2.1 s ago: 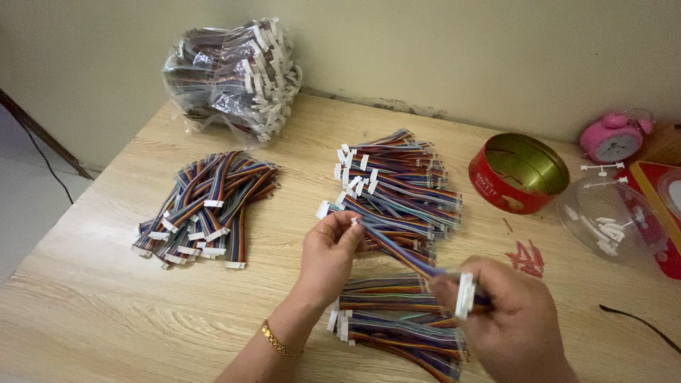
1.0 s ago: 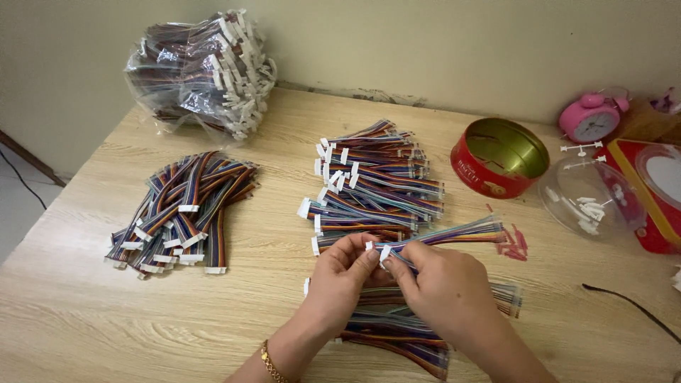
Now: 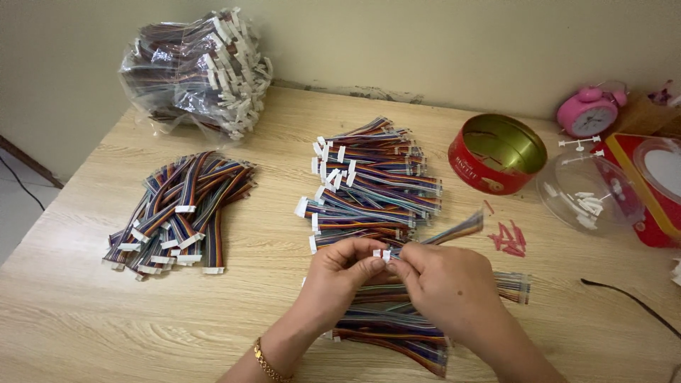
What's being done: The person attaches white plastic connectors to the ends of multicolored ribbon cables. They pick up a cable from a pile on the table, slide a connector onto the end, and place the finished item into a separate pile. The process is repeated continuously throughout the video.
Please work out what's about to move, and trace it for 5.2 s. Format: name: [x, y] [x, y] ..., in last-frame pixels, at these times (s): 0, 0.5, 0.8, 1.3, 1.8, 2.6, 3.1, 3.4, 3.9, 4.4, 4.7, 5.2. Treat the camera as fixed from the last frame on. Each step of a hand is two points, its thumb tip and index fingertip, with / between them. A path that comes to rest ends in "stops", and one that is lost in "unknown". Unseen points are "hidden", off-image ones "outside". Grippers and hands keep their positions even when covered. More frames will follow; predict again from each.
multicolored ribbon cable with white connector: [458, 273] [459, 273] [460, 275] [460, 274] [461, 276] [429, 266] stops
left hand: [378, 259]/[384, 250] [377, 259]/[388, 250] [376, 254]/[386, 249] [380, 259]/[389, 253] [375, 251]/[382, 251] [370, 246]/[378, 245] [372, 249]/[364, 226] [369, 256]/[360, 231] [367, 252]/[351, 243] [368, 252]/[355, 239] [368, 249]/[358, 232] [366, 250]/[356, 228]
right hand: [392, 264]/[409, 269] [394, 264]/[411, 271] [395, 264]/[410, 273] [392, 269]/[407, 269] [391, 270]/[407, 269] [405, 279]/[368, 237] [394, 284]/[384, 238] [396, 292]/[372, 244] [392, 286]/[368, 246] [398, 285]/[372, 241] [396, 278]/[375, 241] [399, 277]/[376, 239]

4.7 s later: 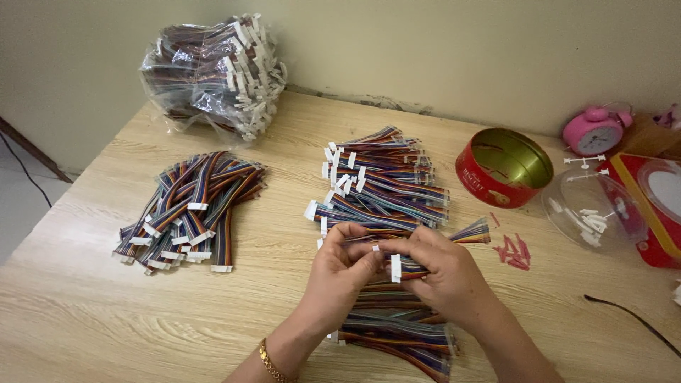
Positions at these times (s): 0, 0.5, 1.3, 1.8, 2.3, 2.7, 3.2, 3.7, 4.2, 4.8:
multicolored ribbon cable with white connector: [436, 242] [439, 242] [430, 248] [431, 249] [428, 249] [429, 250] [426, 242] [417, 242] [417, 244] [420, 250]
multicolored ribbon cable with white connector: [436, 268] [436, 269] [425, 279] [427, 277] [436, 266] [437, 266] [453, 273] [450, 273] [444, 272] [450, 273]
left hand: [376, 252]/[366, 235] [374, 253]/[364, 231] [368, 253]/[355, 240] [369, 252]/[358, 242] [369, 248]/[377, 242] [370, 250]/[379, 244] [364, 244]/[372, 239] [373, 253]/[381, 246] [374, 253]/[384, 243] [363, 245]/[377, 241]
right hand: [401, 282]/[383, 245] [405, 282]/[384, 243] [393, 285]/[371, 246] [391, 282]/[369, 244] [394, 276]/[382, 241] [393, 276]/[381, 243] [399, 268]/[412, 268] [389, 267]/[408, 271] [388, 263]/[407, 273] [394, 265]/[410, 271]

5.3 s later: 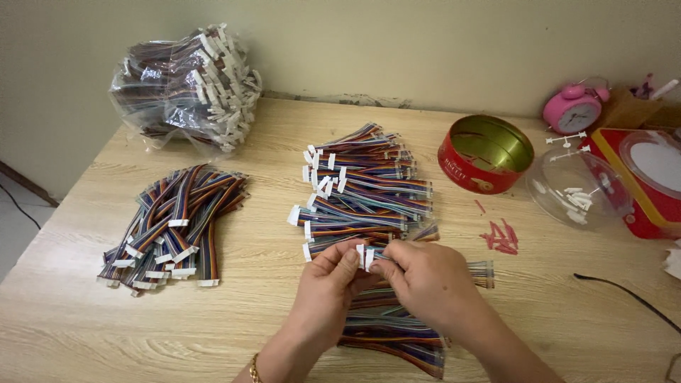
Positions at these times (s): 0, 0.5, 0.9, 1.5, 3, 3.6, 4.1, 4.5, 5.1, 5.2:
multicolored ribbon cable with white connector: [402, 243] [402, 257] [416, 306] [384, 315] stops
multicolored ribbon cable with white connector: [432, 267] [435, 277] [441, 276] [406, 275] [390, 233] [390, 247] [408, 248] [413, 249] [407, 256] [404, 258]
left hand: [352, 248]/[365, 247] [351, 272]/[361, 262] [377, 285]/[374, 256] [344, 266]/[353, 267] [337, 236]/[348, 231] [348, 248]/[345, 230] [346, 251]/[341, 231] [346, 251]/[346, 236] [349, 261]/[336, 238] [349, 260]/[333, 237]
right hand: [374, 266]/[396, 269] [381, 279]/[394, 279] [390, 288]/[390, 279] [383, 280]/[392, 274] [415, 224]/[402, 212] [357, 266]/[354, 220] [354, 271]/[353, 237] [357, 273]/[352, 243] [359, 279]/[345, 253] [357, 277]/[344, 252]

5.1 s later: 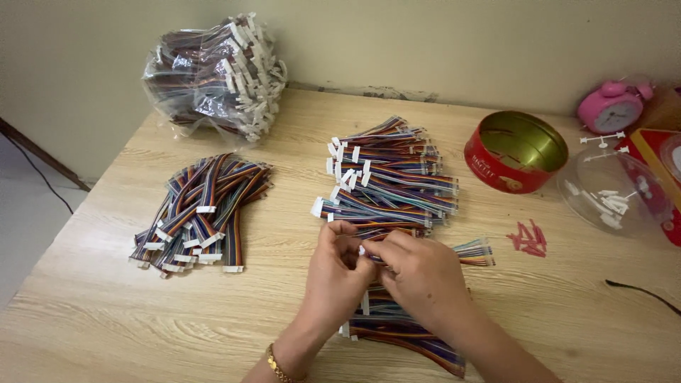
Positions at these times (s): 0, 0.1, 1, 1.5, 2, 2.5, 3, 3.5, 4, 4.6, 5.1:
left hand: [369, 255]/[357, 231] [369, 254]/[354, 231] [365, 249]/[349, 231] [364, 247]/[349, 230] [363, 248]/[347, 226] [366, 246]/[352, 223] [367, 251]/[352, 234] [364, 245]/[346, 235] [365, 244]/[349, 232] [366, 245]/[350, 236] [363, 248]/[347, 243]

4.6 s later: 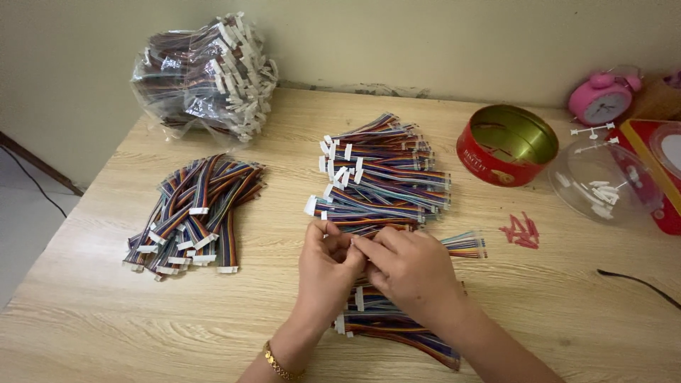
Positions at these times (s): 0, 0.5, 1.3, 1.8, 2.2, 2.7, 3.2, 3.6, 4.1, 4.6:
left hand: [359, 243]/[343, 234] [357, 246]/[341, 241] [360, 245]/[343, 243] [358, 243]/[343, 239] [356, 245]/[342, 240] [354, 237]/[348, 226] [364, 241]/[366, 233] [361, 245]/[359, 228] [368, 251]/[367, 229] [371, 254]/[373, 236]
right hand: [370, 268]/[357, 241] [364, 274]/[358, 241] [364, 269]/[355, 240] [368, 267]/[358, 235] [366, 267]/[359, 238] [373, 258]/[370, 233] [369, 260]/[368, 235] [371, 264]/[367, 239] [376, 267]/[370, 243] [375, 269]/[370, 253]

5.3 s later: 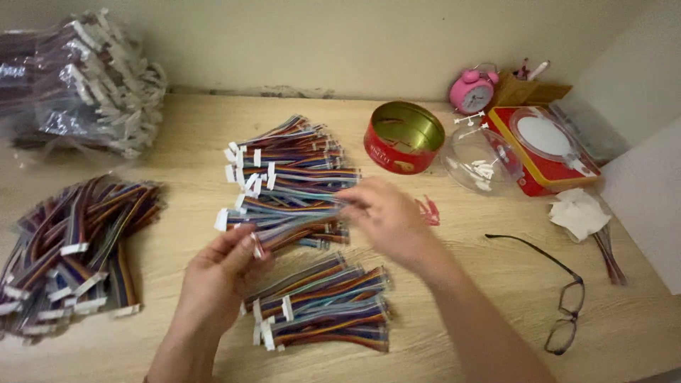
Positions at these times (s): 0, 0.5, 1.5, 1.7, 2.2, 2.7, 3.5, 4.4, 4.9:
multicolored ribbon cable with white connector: [303, 226] [240, 169] [289, 187] [326, 200] [330, 220] [332, 226] [331, 223] [316, 227] [305, 282]
multicolored ribbon cable with white connector: hidden [287, 222] [350, 176] [343, 230] [358, 230] [357, 234] [358, 237] [384, 225] [355, 251]
left hand: [253, 244]/[257, 233] [192, 221]/[195, 206] [231, 220]/[236, 205] [260, 226]/[266, 214] [278, 235]/[285, 226] [285, 239]/[292, 233] [279, 233]/[286, 226] [276, 234]/[282, 224] [256, 280]/[257, 271]
right hand: [333, 219]/[329, 204] [274, 230]/[273, 216] [339, 156]/[326, 159] [291, 235]/[305, 239] [297, 240]/[316, 237] [300, 243]/[311, 244] [299, 246]/[319, 249] [337, 218]/[345, 233] [307, 269]/[310, 252]

